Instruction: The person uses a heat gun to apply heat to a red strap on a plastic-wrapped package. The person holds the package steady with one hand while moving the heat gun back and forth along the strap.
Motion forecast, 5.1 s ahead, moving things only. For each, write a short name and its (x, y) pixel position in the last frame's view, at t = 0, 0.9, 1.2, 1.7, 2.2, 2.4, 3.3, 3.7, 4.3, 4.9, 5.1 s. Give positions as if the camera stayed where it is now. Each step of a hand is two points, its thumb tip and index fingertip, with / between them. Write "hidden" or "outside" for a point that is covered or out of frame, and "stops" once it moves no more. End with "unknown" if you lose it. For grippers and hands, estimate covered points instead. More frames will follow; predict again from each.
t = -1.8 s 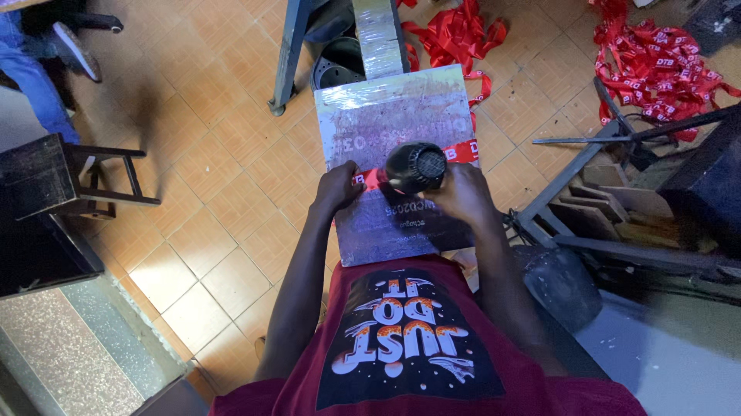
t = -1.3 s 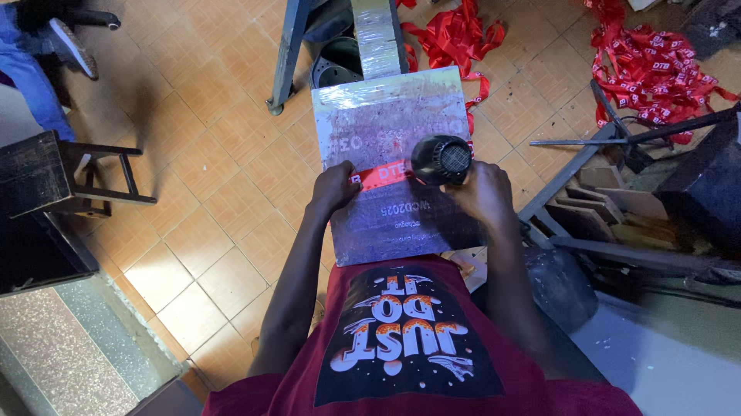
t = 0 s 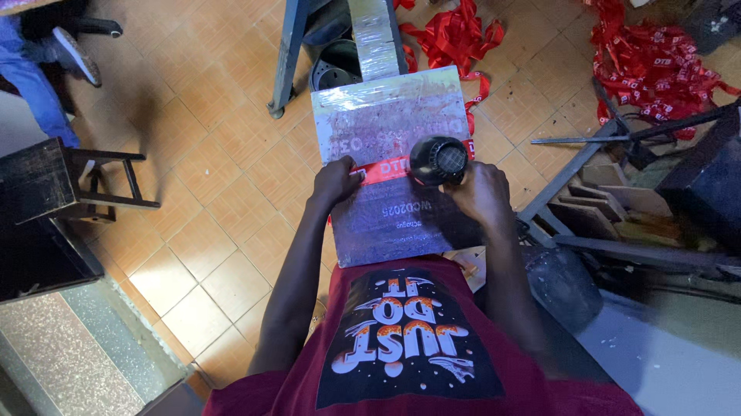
black heat gun: (439, 162) (421, 164) (425, 160) (421, 157) (425, 161) (436, 159) (448, 156) (444, 156) (419, 161) (430, 155) (442, 154)
right hand: (443, 183)/(459, 179) (423, 188)/(443, 182) (429, 184)/(446, 180) (425, 185)/(440, 179) (428, 186)/(445, 181) (437, 183)/(455, 179) (451, 181)/(466, 174) (447, 181)/(461, 177) (425, 186)/(439, 180) (433, 181)/(448, 174) (449, 178)/(463, 171)

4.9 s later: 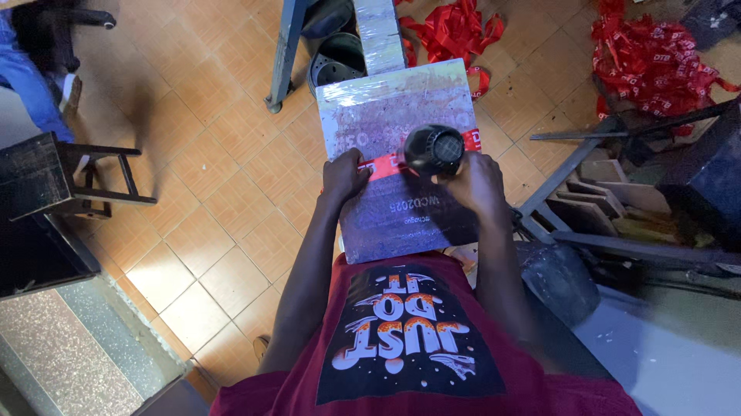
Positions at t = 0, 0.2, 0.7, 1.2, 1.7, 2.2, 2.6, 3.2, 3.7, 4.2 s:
black heat gun: (434, 151) (446, 150) (454, 157) (457, 152) (450, 152) (462, 138) (440, 139) (423, 161) (441, 150) (457, 146)
red printed strap: (388, 164) (395, 163) (402, 159) (396, 163) (395, 161) (402, 160) (393, 162) (382, 164) (391, 161) (405, 158)
left hand: (369, 171)/(361, 164) (369, 171)/(360, 164) (390, 164)/(381, 156) (347, 174)/(340, 168) (375, 165)/(367, 157) (374, 164)/(366, 157) (373, 166)/(365, 158) (372, 165)/(365, 158) (373, 164)/(366, 158) (393, 161)/(387, 153)
right hand: (437, 177)/(452, 170) (453, 175)/(467, 167) (447, 190)/(470, 175) (457, 179)/(474, 176) (453, 175)/(471, 170) (461, 166)/(475, 164) (437, 163)/(459, 159) (429, 184)/(443, 175) (438, 176)/(461, 173) (453, 173)/(472, 173)

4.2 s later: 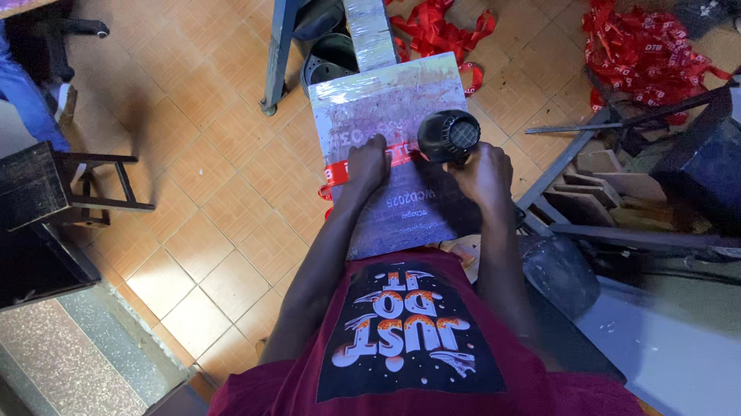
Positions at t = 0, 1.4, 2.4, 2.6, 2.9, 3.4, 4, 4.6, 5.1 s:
black heat gun: (449, 138) (436, 143) (413, 152) (431, 144) (429, 146) (443, 142) (449, 144) (426, 144) (419, 134)
red printed strap: (399, 153) (388, 156) (373, 162) (385, 159) (382, 160) (393, 157) (391, 151) (382, 153) (379, 155)
left hand: (388, 156)/(381, 148) (363, 159)/(354, 159) (357, 158)/(353, 161) (358, 156)/(353, 161) (359, 159)/(353, 160) (376, 164)/(366, 158) (340, 165)/(334, 160) (361, 161)/(350, 153) (354, 158)/(348, 152)
right hand: (446, 164)/(465, 164) (440, 170)/(455, 162) (421, 176)/(435, 167) (431, 171)/(449, 165) (428, 173)/(450, 167) (442, 168)/(460, 163) (448, 171)/(465, 166) (429, 170)/(443, 163) (426, 157)/(440, 154)

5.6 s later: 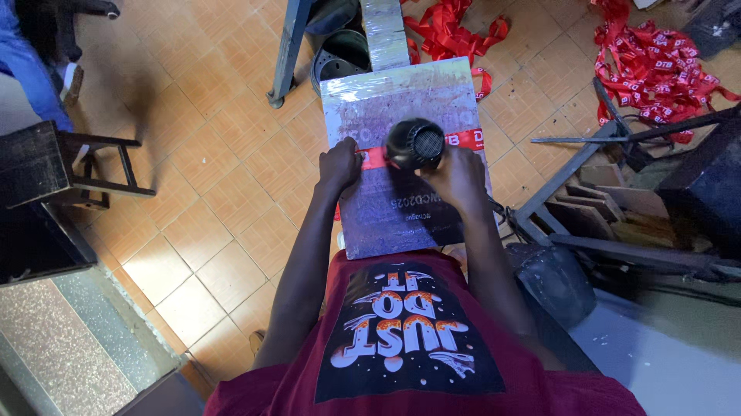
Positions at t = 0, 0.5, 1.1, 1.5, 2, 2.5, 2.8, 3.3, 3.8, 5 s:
black heat gun: (415, 146) (423, 151) (443, 150) (462, 146) (444, 143) (428, 140) (429, 139) (430, 147) (449, 146) (450, 144)
red printed strap: (374, 157) (376, 157) (394, 154) (402, 158) (394, 153) (383, 154) (383, 153) (381, 155) (393, 153) (400, 151)
left hand: (361, 156)/(354, 149) (358, 158)/(350, 150) (379, 157)/(369, 152) (383, 160)/(380, 156) (363, 157)/(354, 153) (358, 151)/(355, 153) (357, 150)/(356, 150) (357, 152)/(355, 152) (359, 152)/(357, 153) (388, 156)/(382, 147)
right hand: (425, 167)/(436, 161) (425, 175)/(442, 166) (442, 176)/(460, 173) (456, 174)/(475, 174) (445, 168)/(459, 169) (425, 166)/(442, 163) (430, 167)/(445, 165) (428, 174)/(447, 169) (447, 174)/(463, 171) (445, 171)/(462, 170)

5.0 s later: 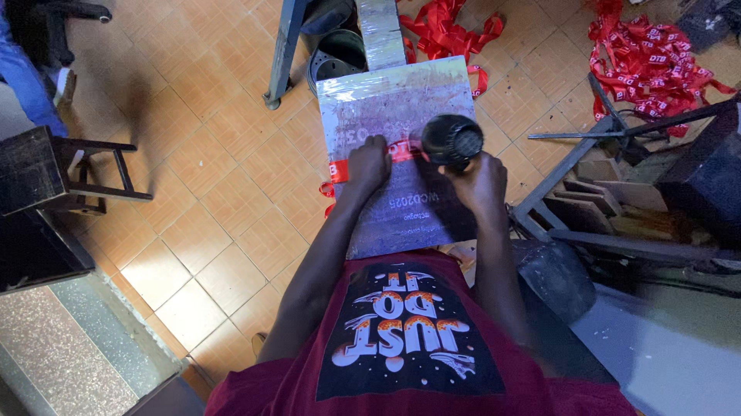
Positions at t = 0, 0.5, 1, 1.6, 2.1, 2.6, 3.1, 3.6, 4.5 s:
black heat gun: (452, 142) (463, 147) (441, 151) (420, 148) (419, 152) (439, 140) (413, 144) (438, 151) (435, 144)
red printed strap: (401, 150) (395, 155) (391, 157) (376, 158) (377, 157) (389, 155) (371, 159) (389, 156) (385, 157)
left hand: (389, 156)/(382, 147) (344, 163)/(339, 160) (362, 161)/(351, 154) (360, 155)/(352, 152) (359, 154)/(352, 151) (357, 155)/(350, 150) (358, 157)/(351, 151) (363, 156)/(351, 151) (353, 161)/(343, 156)
right hand: (447, 170)/(463, 169) (459, 174)/(475, 172) (440, 178)/(457, 171) (422, 172)/(436, 164) (423, 177)/(438, 168) (438, 168)/(456, 164) (418, 167)/(431, 160) (439, 176)/(454, 171) (437, 172)/(450, 166)

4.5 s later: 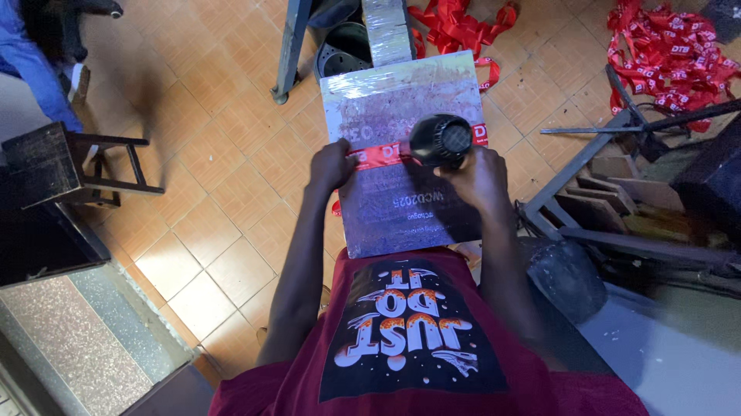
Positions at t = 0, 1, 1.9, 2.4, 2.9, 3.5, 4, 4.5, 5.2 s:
black heat gun: (440, 142) (436, 138) (427, 145) (448, 142) (462, 143) (438, 144) (440, 142) (429, 148) (409, 152)
red printed strap: (390, 154) (388, 153) (383, 154) (396, 152) (411, 150) (389, 157) (393, 156) (386, 157) (371, 159)
left hand: (358, 158)/(348, 153) (369, 163)/(358, 151) (369, 166)/(358, 149) (372, 167)/(359, 151) (399, 153)/(392, 148) (355, 161)/(349, 156) (366, 162)/(355, 152) stops
right hand: (441, 171)/(455, 165) (434, 167)/(455, 159) (429, 171)/(445, 164) (448, 173)/(465, 166) (460, 171)/(476, 166) (438, 172)/(456, 166) (443, 170)/(456, 162) (437, 172)/(448, 164) (417, 177)/(431, 167)

